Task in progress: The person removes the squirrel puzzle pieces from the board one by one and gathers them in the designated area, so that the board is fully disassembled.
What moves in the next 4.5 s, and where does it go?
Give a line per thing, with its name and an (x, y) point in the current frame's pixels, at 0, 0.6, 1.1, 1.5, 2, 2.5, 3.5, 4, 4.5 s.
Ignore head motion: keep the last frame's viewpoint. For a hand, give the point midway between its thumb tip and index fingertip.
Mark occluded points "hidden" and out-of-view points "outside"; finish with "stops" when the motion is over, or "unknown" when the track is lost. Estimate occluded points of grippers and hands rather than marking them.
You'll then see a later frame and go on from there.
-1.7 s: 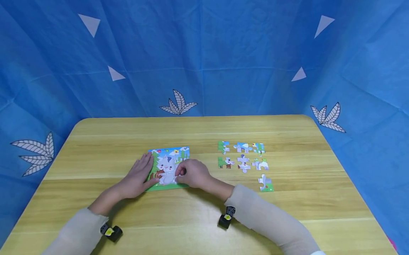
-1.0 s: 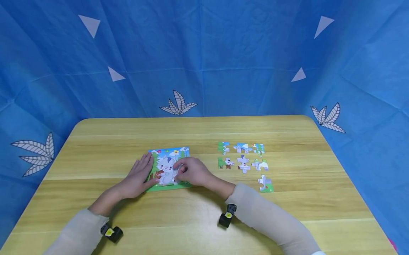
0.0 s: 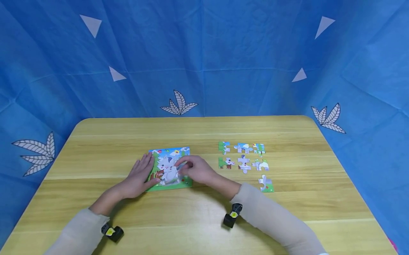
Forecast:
puzzle piece with white squirrel body: (171, 174) (192, 175) (217, 177) (234, 180) (248, 183) stops
right hand: (179, 169) (200, 169) (226, 171) (242, 175) (256, 179) (255, 180) (221, 170) (198, 175) (178, 174)

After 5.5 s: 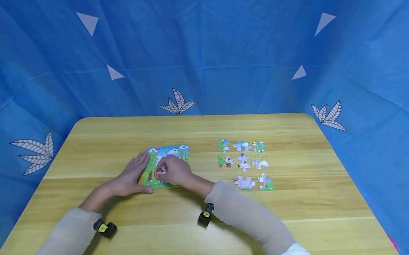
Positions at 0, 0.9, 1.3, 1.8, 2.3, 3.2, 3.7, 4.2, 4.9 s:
green puzzle piece with stump and acorn: (153, 177) (153, 177) (151, 177) (161, 173) (188, 173) (224, 177) stops
right hand: (160, 174) (159, 174) (158, 173) (167, 170) (195, 168) (230, 173) (230, 175) (231, 174) (237, 162)

